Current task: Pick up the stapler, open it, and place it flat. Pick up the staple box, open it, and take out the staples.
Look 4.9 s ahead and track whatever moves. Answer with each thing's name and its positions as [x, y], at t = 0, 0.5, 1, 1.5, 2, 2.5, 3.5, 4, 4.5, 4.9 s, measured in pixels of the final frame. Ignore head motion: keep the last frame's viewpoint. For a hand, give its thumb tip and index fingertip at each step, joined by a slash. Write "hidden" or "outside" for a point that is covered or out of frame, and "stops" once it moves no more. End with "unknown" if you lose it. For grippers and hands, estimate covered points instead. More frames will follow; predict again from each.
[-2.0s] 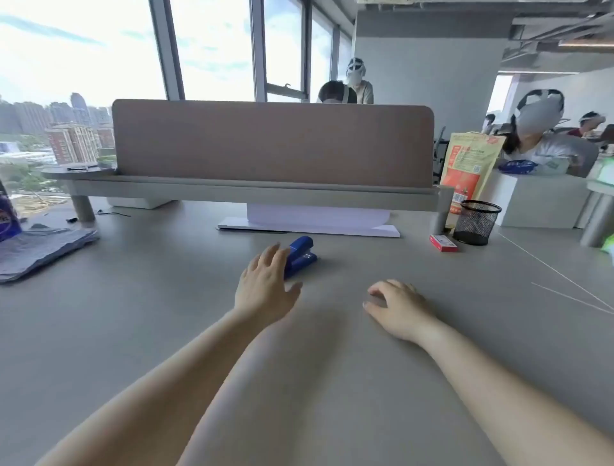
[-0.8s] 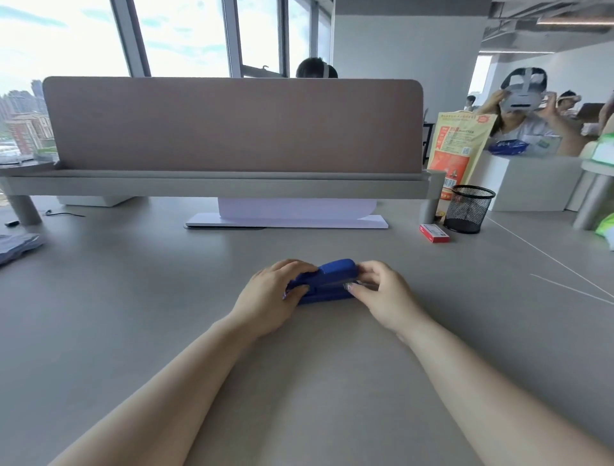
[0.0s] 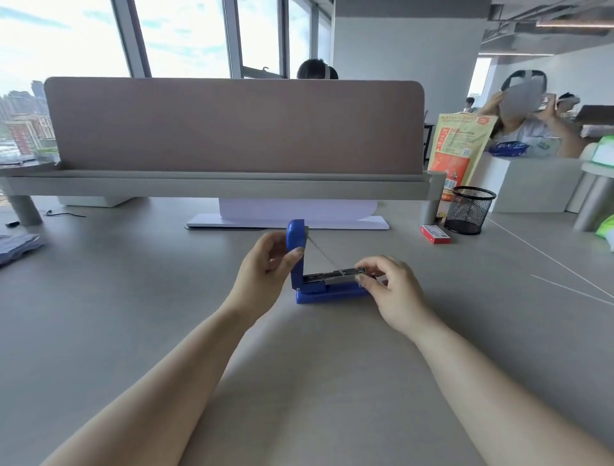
blue stapler: [324, 286] [320, 285] [310, 272] [306, 272] stops
red and white staple box: [436, 234] [436, 234] [436, 234] [436, 234] [436, 234] [436, 234] [438, 234] [466, 285] [465, 290] [457, 295]
left hand: [299, 248]/[300, 239] [276, 261]/[269, 233] [265, 273]/[247, 263] [254, 272]/[243, 263] [261, 272]/[248, 244] [427, 310]/[419, 283] [441, 303]/[430, 279] [430, 301]/[422, 284] [439, 302]/[428, 274] [439, 302]/[431, 273]
right hand: [357, 276]/[354, 270] [365, 278]/[362, 272] [368, 278]/[363, 268] [363, 285]/[362, 255] [365, 284]/[363, 276] [470, 289]/[469, 285] [431, 252]/[439, 237] [468, 303]/[467, 289] [448, 303]/[473, 297] [461, 308]/[466, 298]

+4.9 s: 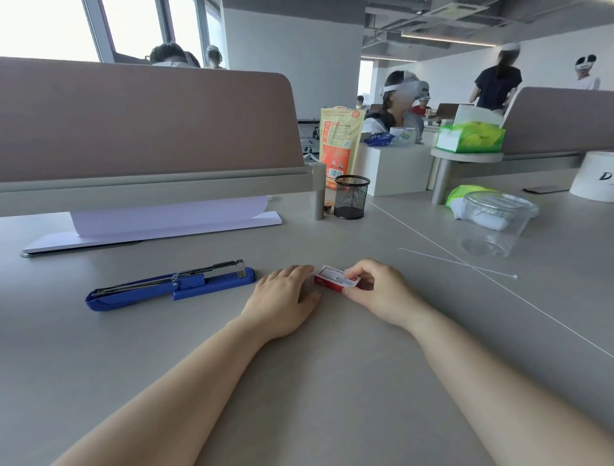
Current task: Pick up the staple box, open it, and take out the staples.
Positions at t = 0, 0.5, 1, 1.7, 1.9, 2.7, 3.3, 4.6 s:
left hand: [320, 290]/[314, 262] [320, 292]/[316, 266] [322, 292]/[325, 267] [331, 297]/[335, 269] [327, 294]/[333, 273] [323, 294]/[329, 273] stops
right hand: [341, 290]/[345, 280] [342, 291]/[337, 270] [350, 296]/[352, 271] [353, 291]/[347, 270] [354, 290]/[347, 274] [356, 287]/[352, 274] [354, 287]/[351, 272] [369, 259]/[366, 256]

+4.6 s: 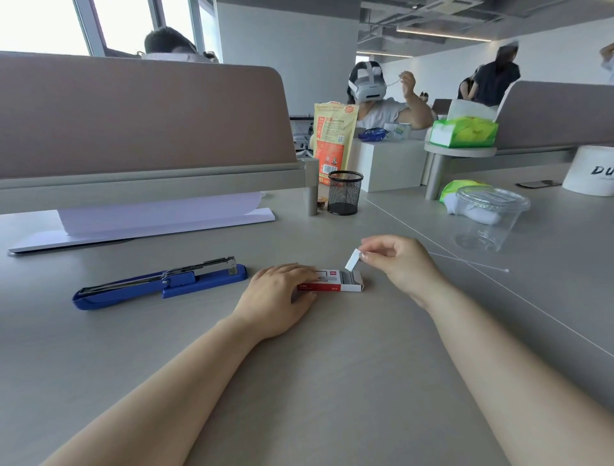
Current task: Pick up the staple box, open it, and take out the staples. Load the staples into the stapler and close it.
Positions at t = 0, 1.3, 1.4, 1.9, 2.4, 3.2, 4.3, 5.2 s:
silver strip of staples: [353, 259] [357, 269] [355, 270] [349, 268] [348, 263] [206, 250] [191, 256] [198, 260]
left hand: [313, 292]/[319, 272] [312, 290]/[320, 271] [308, 287]/[319, 271] [307, 284]/[313, 272] [308, 284]/[313, 271] [146, 286]/[140, 260] [138, 291]/[139, 278] [133, 292]/[132, 279]
right hand: [361, 254]/[357, 252] [361, 256]/[360, 261] [359, 255]/[359, 262] [354, 257]/[353, 263] [353, 253]/[353, 258] [217, 244]/[208, 247] [200, 255]/[195, 249] [206, 253]/[203, 252]

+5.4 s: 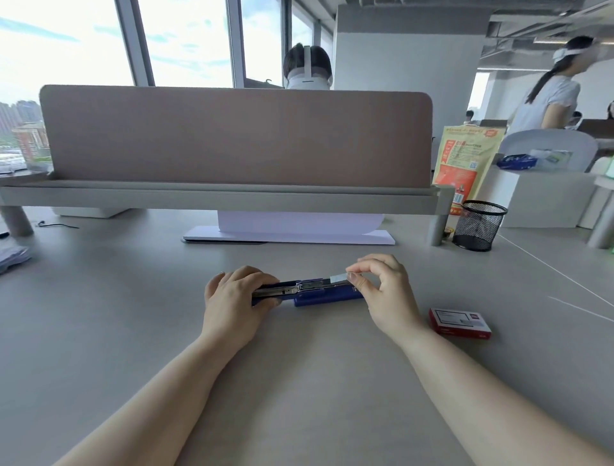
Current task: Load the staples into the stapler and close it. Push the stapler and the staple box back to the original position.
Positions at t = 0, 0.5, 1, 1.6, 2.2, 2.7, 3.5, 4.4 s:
blue stapler: [303, 292] [303, 292] [303, 292] [303, 291] [300, 292] [300, 296] [328, 291] [328, 294]
left hand: [277, 294]/[280, 281] [276, 295]/[280, 281] [277, 296]/[280, 282] [277, 293]/[279, 279] [263, 300]/[241, 267] [247, 250]/[235, 207] [327, 307]/[326, 270] [328, 315]/[321, 273]
right hand: [349, 273]/[347, 271] [346, 275]/[345, 273] [349, 277]/[346, 275] [373, 273]/[362, 266] [356, 285]/[356, 272] [354, 293]/[345, 281] [374, 286]/[354, 277] [401, 285]/[387, 277]

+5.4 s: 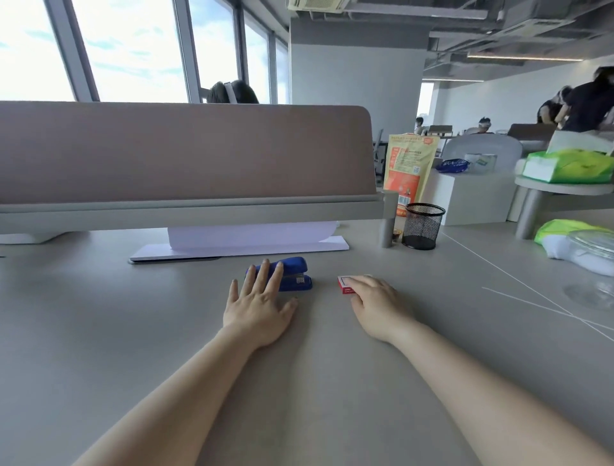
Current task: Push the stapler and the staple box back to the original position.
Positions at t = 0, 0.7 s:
blue stapler: [289, 274] [289, 250]
red and white staple box: [350, 283] [332, 257]
left hand: [294, 294]/[280, 258] [295, 267]/[283, 237]
right hand: [356, 294]/[343, 278] [326, 268]/[329, 249]

